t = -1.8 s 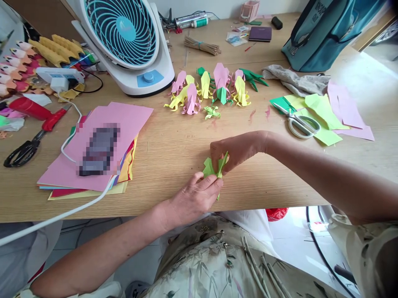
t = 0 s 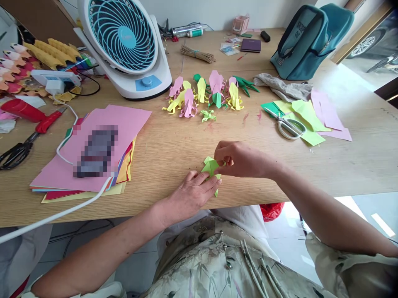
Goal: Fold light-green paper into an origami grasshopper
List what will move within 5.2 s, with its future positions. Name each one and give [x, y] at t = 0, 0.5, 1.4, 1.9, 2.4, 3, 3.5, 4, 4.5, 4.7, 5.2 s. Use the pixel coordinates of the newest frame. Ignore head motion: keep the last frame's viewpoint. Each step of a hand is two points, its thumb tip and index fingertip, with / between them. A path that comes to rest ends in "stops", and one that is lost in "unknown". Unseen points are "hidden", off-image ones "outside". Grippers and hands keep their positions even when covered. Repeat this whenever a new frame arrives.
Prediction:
left hand: [207, 191]/[219, 182] [206, 191]/[219, 183] [208, 192]/[219, 184] [208, 191]/[219, 184] [208, 189]/[215, 187] [208, 189]/[215, 188] [208, 189]/[214, 188] [204, 190]/[218, 188] [213, 189]/[219, 181] [215, 183]/[221, 180] [215, 184]/[221, 182]
right hand: [218, 170]/[223, 169] [223, 172]/[224, 174] [218, 175]/[213, 167] [223, 173]/[216, 173] [223, 172]/[218, 175] [221, 171]/[220, 176] [221, 174]/[223, 180] [221, 175]/[220, 178] stops

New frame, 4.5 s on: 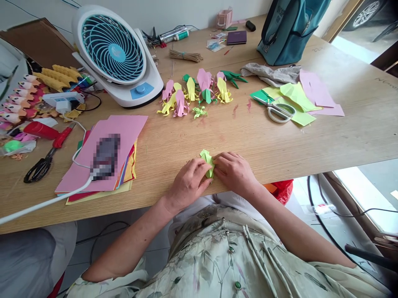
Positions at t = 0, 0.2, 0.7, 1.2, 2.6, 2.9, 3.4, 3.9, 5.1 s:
left hand: [208, 177]/[212, 169] [209, 172]/[214, 168] [209, 172]/[214, 170] [212, 174]/[214, 172] [209, 175]/[216, 172] [211, 176]/[217, 173] [216, 179]/[219, 178] [215, 188]/[221, 178] [215, 191]/[223, 181]
right hand: [215, 166]/[214, 167] [215, 167]/[214, 167] [213, 166]/[215, 168] [213, 167]/[215, 168] [214, 168]/[215, 167] [218, 165]/[214, 167] [218, 164]/[214, 167] [219, 162]/[214, 165] [214, 159]/[215, 146]

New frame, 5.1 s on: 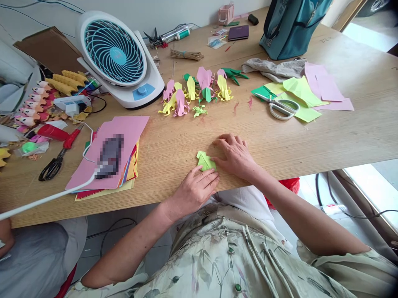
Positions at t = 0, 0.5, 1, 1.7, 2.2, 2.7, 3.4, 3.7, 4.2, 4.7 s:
light-green folded origami paper: [206, 162] [205, 162] [206, 162] [206, 164] [205, 161] [210, 160] [216, 171] [215, 172] [214, 168] [212, 167]
left hand: [214, 189]/[222, 180] [217, 190]/[221, 180] [218, 191]/[220, 180] [224, 196]/[224, 186] [220, 192]/[222, 181] [217, 191]/[221, 181] [209, 178]/[212, 164] [209, 175]/[211, 174] [205, 167]/[210, 169] [205, 168]/[208, 161]
right hand: [213, 158]/[214, 145] [213, 157]/[214, 145] [214, 158]/[214, 144] [213, 157]/[215, 144] [210, 159]/[214, 143] [212, 152]/[213, 147] [218, 160]/[216, 159] [223, 172]/[215, 174] [222, 172]/[211, 163] [219, 171]/[207, 162]

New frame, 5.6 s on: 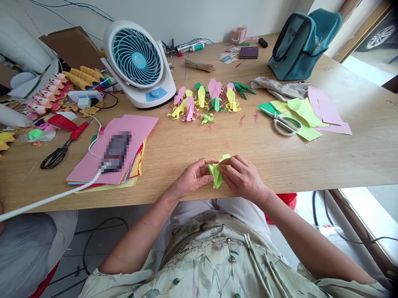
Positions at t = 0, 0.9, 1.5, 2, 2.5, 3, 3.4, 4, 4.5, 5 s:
light-green folded origami paper: [217, 172] [216, 168] [223, 160] [221, 160] [222, 161] [223, 161] stops
left hand: [217, 177]/[220, 164] [213, 174]/[220, 151] [210, 165]/[220, 147] [214, 164]/[218, 158] [214, 165]/[218, 161] stops
right hand: [223, 172]/[219, 171] [225, 162]/[220, 163] [224, 159]/[226, 155] [224, 157]/[226, 159] [224, 155]/[229, 157] [225, 153]/[229, 154] [228, 149]/[228, 149] [228, 145]/[227, 146] stops

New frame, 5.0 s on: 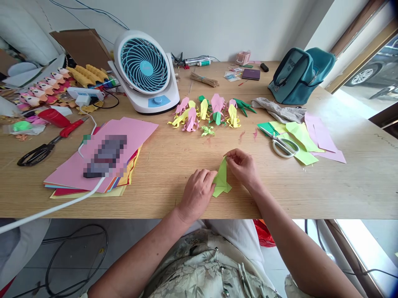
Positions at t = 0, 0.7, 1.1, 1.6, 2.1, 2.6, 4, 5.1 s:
light-green folded origami paper: [221, 180] [221, 182] [221, 181] [215, 175] [214, 175] [213, 177] [216, 181] [213, 179]
left hand: [211, 183]/[218, 176] [213, 183]/[217, 183] [214, 187]/[217, 187] [208, 181]/[210, 183] [204, 181]/[205, 176] [206, 171]/[214, 168] [208, 180]/[213, 180] [211, 183]/[213, 178]
right hand: [227, 159]/[225, 159] [223, 165]/[219, 166] [216, 183]/[218, 167] [214, 177]/[210, 160] [212, 192]/[205, 189] [213, 194]/[209, 192] [220, 199]/[213, 196] [216, 183]/[212, 182]

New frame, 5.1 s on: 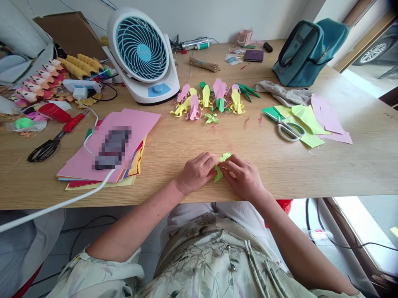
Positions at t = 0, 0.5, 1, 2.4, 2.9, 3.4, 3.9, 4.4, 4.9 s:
left hand: [219, 168]/[221, 164] [218, 170]/[220, 170] [218, 170]/[220, 172] [214, 179]/[217, 180] [211, 187]/[217, 185] [208, 171]/[218, 168] [209, 171]/[216, 168] [224, 155]/[231, 140] [224, 156]/[230, 141]
right hand: [224, 168]/[219, 167] [223, 166]/[220, 166] [226, 168]/[219, 164] [222, 165]/[220, 166] [217, 166]/[219, 164] [216, 168]/[220, 163] [223, 177]/[220, 166] [226, 179]/[221, 177] [226, 189]/[216, 176]

